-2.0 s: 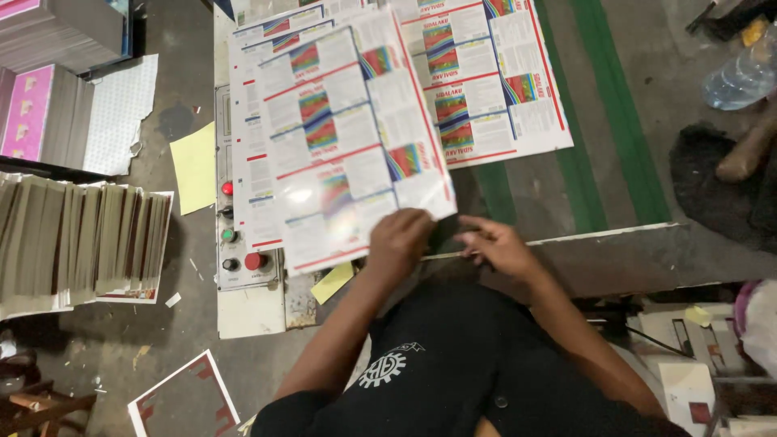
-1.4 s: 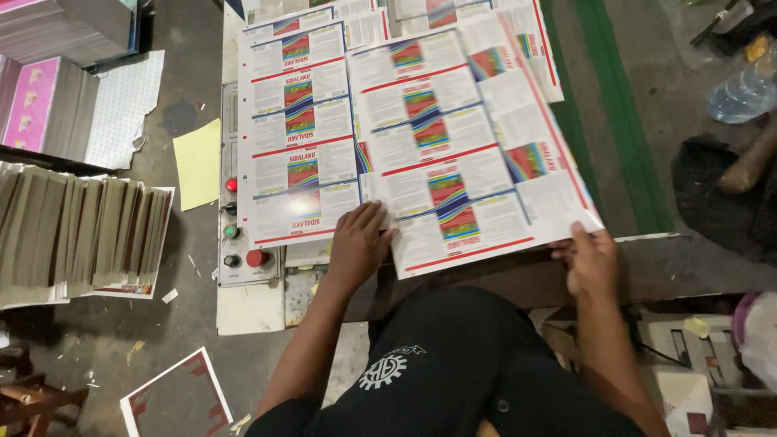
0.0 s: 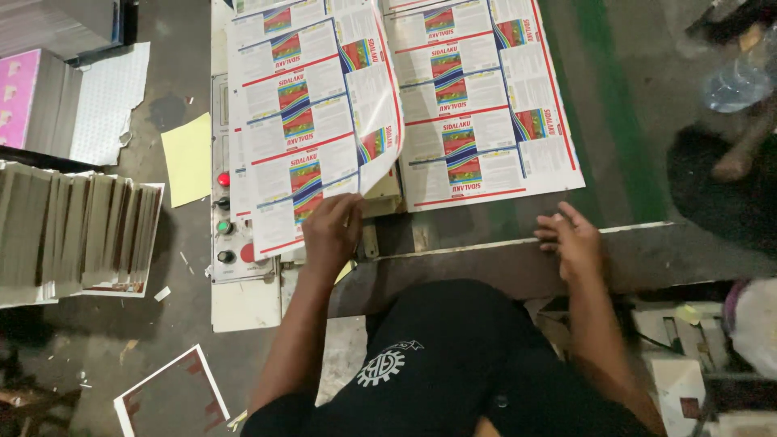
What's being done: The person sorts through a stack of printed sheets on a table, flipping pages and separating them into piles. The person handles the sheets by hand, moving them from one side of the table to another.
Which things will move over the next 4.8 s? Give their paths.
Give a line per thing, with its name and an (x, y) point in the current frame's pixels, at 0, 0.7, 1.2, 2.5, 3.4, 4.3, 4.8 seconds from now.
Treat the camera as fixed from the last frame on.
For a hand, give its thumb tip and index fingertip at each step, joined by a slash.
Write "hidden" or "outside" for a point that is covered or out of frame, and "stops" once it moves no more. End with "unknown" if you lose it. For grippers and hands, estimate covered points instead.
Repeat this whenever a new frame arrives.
printed label sheet: (316, 127) (423, 154) (507, 151) (475, 98) (475, 98) hidden hidden
printed label sheet: hidden (296, 113) (296, 113) (305, 136) (463, 149) (483, 149) (467, 96)
printed label sheet: hidden hidden hidden (233, 155) (233, 155) (311, 125) (309, 125)
left hand: (360, 204)/(357, 197) (400, 206)/(401, 195) (362, 204)/(351, 184) (386, 215)/(385, 208) (363, 207)/(352, 179) (348, 183)/(346, 185) (357, 198)/(355, 198)
right hand: (557, 216)/(563, 203) (526, 222)/(518, 220) (595, 237)/(591, 232) (532, 221)/(531, 209) (581, 233)/(578, 227) (582, 247)/(579, 244) (562, 226)/(565, 212)

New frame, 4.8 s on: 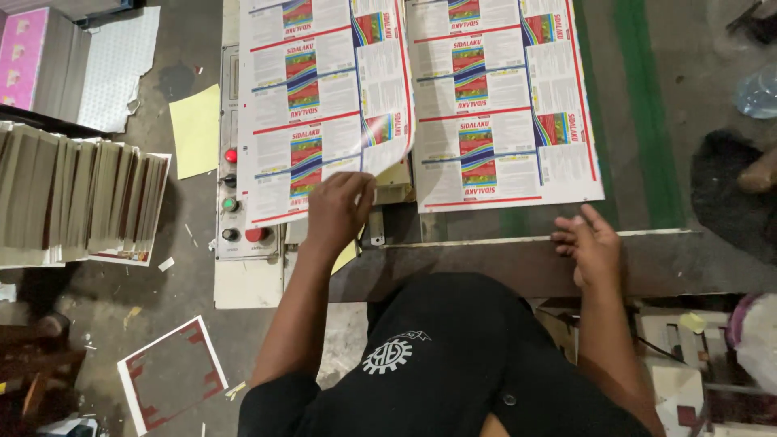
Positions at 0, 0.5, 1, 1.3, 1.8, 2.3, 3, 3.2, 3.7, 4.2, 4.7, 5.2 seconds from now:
printed label sheet: (325, 103) (389, 138) (483, 135) (516, 145) (520, 143) (506, 108) (530, 51) (530, 51) (530, 51) (530, 51) hidden hidden
printed label sheet: hidden (314, 90) (314, 90) (314, 90) (318, 88) (325, 102) (390, 139) (429, 144) (520, 143) (524, 146) (512, 111) (505, 10)
printed label sheet: hidden hidden hidden hidden hidden hidden (270, 97) (270, 97) (270, 97) (320, 81) (326, 100) (384, 140)
left hand: (370, 182)/(368, 183) (478, 243)/(471, 231) (386, 178)/(376, 155) (374, 185)/(368, 166) (356, 154)/(355, 158) (375, 174)/(371, 177) (478, 238)/(478, 226) (435, 211)/(436, 197) (379, 182)/(376, 161) (355, 147)/(353, 147) (376, 168)/(373, 173) (479, 228)/(473, 222)
right hand: (576, 221)/(580, 207) (486, 228)/(476, 230) (587, 226)/(582, 223) (607, 239)/(601, 235) (611, 246)/(605, 241) (579, 203)/(575, 200) (499, 223)/(488, 226) (542, 216)/(533, 211) (615, 238)/(609, 233) (615, 249)/(609, 243) (597, 212)/(595, 202) (506, 231)/(497, 221)

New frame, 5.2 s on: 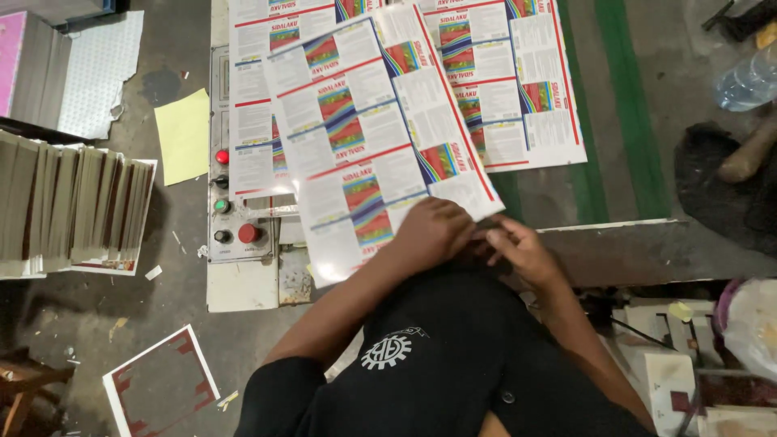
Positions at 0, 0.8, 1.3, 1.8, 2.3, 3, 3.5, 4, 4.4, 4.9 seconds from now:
printed label sheet: (376, 143) (499, 143) (510, 145) (498, 126) (516, 68) (516, 68) (516, 68) (516, 68) hidden hidden
printed label sheet: (253, 107) (253, 107) (309, 97) (319, 107) (333, 117) (438, 146) (505, 144) (517, 147) (505, 111) (485, 8)
printed label sheet: hidden hidden hidden hidden (310, 96) (310, 96) (310, 96) (320, 89) (333, 101) (374, 137)
left hand: (469, 231)/(463, 225) (372, 192)/(363, 159) (345, 159)/(345, 156) (363, 168)/(359, 169) (401, 198)/(398, 194) (413, 198)/(413, 191) (373, 189)/(365, 167) (342, 150)/(340, 151) (363, 170)/(361, 172) (443, 221)/(440, 217)
right hand: (496, 234)/(487, 225) (595, 234)/(589, 231) (603, 245)/(596, 240) (576, 221)/(571, 218) (541, 220)/(539, 207) (545, 221)/(536, 215) (600, 236)/(592, 232) (604, 243)/(596, 237) (575, 203)/(569, 200) (503, 226)/(498, 209)

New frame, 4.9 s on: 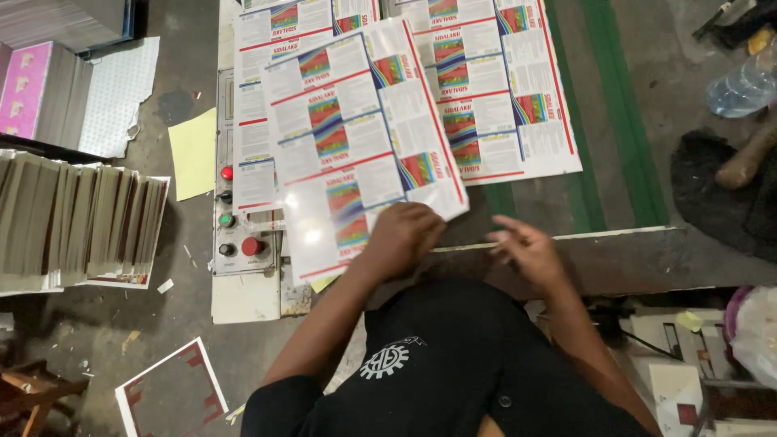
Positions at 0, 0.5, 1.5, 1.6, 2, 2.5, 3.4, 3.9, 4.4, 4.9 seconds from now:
printed label sheet: (362, 148) (425, 156) (513, 159) (508, 159) (494, 124) (458, 26) (458, 26) (458, 26) (458, 26) hidden
printed label sheet: (255, 115) (255, 115) (303, 103) (302, 103) (314, 121) (359, 156) (500, 156) (510, 159) (492, 127) (453, 21)
printed label sheet: hidden hidden hidden hidden hidden (251, 116) (251, 116) (305, 105) (314, 115) (366, 151)
left hand: (439, 229)/(436, 226) (404, 205)/(404, 200) (341, 159)/(338, 163) (347, 163)/(344, 168) (365, 180)/(359, 185) (460, 230)/(453, 228) (365, 202)/(361, 177) (339, 163)/(337, 166) (362, 181)/(359, 185) (463, 233)/(457, 229)
right hand: (501, 234)/(496, 218) (543, 221)/(534, 218) (619, 251)/(614, 249) (612, 248)/(606, 246) (582, 205)/(579, 202) (500, 234)/(493, 218) (612, 236)/(607, 229) (618, 250)/(612, 246) (580, 209)/(577, 204) (496, 236)/(487, 225)

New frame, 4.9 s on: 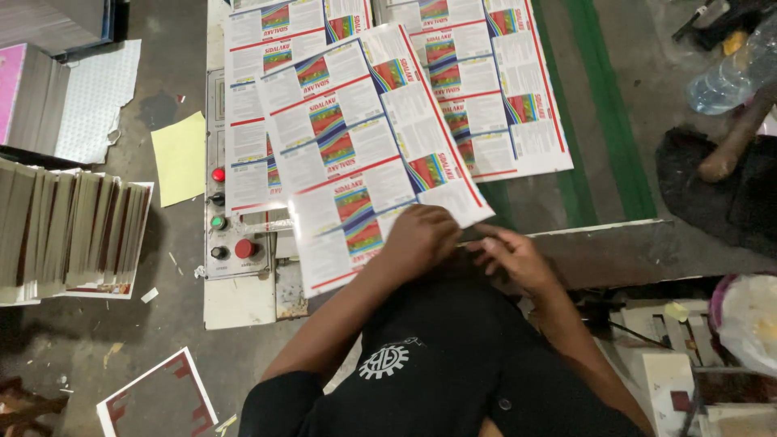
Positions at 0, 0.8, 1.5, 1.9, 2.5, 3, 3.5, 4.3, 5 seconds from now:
printed label sheet: (367, 158) (488, 159) (501, 160) (483, 128) (505, 73) (505, 73) (505, 73) (505, 73) hidden
printed label sheet: (246, 119) (246, 119) (302, 111) (313, 122) (371, 162) (449, 158) (510, 160) (485, 132) (450, 32)
printed label sheet: hidden hidden hidden hidden (248, 125) (248, 125) (308, 110) (320, 120) (376, 156)
left hand: (459, 237)/(453, 233) (371, 209)/(362, 177) (342, 169)/(340, 171) (362, 185)/(359, 188) (467, 244)/(462, 237) (384, 196)/(386, 191) (355, 198)/(352, 188) (362, 183)/(358, 187) (470, 243)/(464, 236)
right hand: (490, 240)/(480, 230) (588, 235)/(582, 232) (596, 250)/(589, 244) (562, 213)/(557, 208) (487, 242)/(477, 240) (557, 229)/(550, 225) (608, 244)/(602, 239) (565, 215)/(559, 212) (484, 243)/(475, 234)

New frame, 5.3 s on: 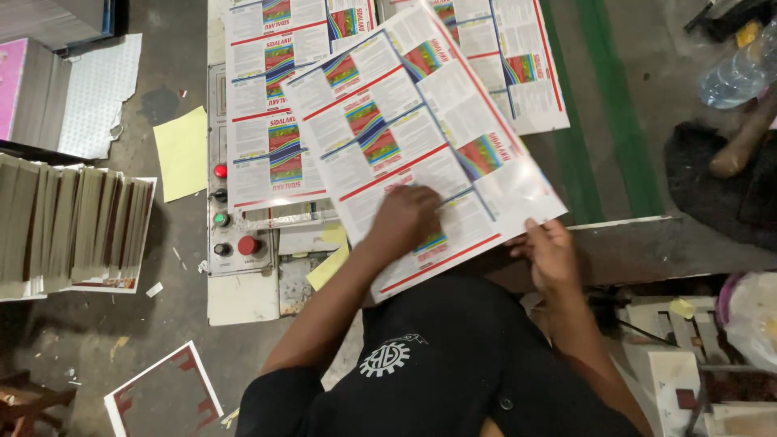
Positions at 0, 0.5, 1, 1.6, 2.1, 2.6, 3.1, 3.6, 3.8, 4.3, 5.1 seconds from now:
printed label sheet: (419, 152) (505, 152) (514, 153) (487, 119) (470, 6) (470, 6) (470, 6) (470, 6) (470, 6) hidden hidden
printed label sheet: (270, 107) (270, 107) (311, 100) (305, 101) (377, 112) (460, 142) (538, 144) (513, 148) (505, 135) (439, 67) (439, 67)
printed label sheet: hidden hidden hidden hidden (301, 104) (301, 104) (301, 104) (324, 86) (315, 87) (200, 94) (386, 172)
left hand: (440, 217)/(434, 214) (364, 200)/(360, 170) (357, 195)/(351, 179) (337, 164)/(326, 168) (428, 205)/(428, 200) (420, 223)/(418, 212) (364, 197)/(362, 180) (338, 168)/(332, 175) (338, 173)/(333, 176) (291, 162)/(289, 160) (406, 217)/(404, 209)
right hand: (527, 222)/(519, 219) (598, 235)/(595, 231) (607, 246)/(601, 243) (561, 196)/(558, 195) (509, 222)/(502, 209) (530, 207)/(523, 206) (611, 222)/(607, 218) (588, 233)/(582, 232) (571, 223)/(566, 220) (549, 206)/(549, 194) (529, 244)/(521, 242)

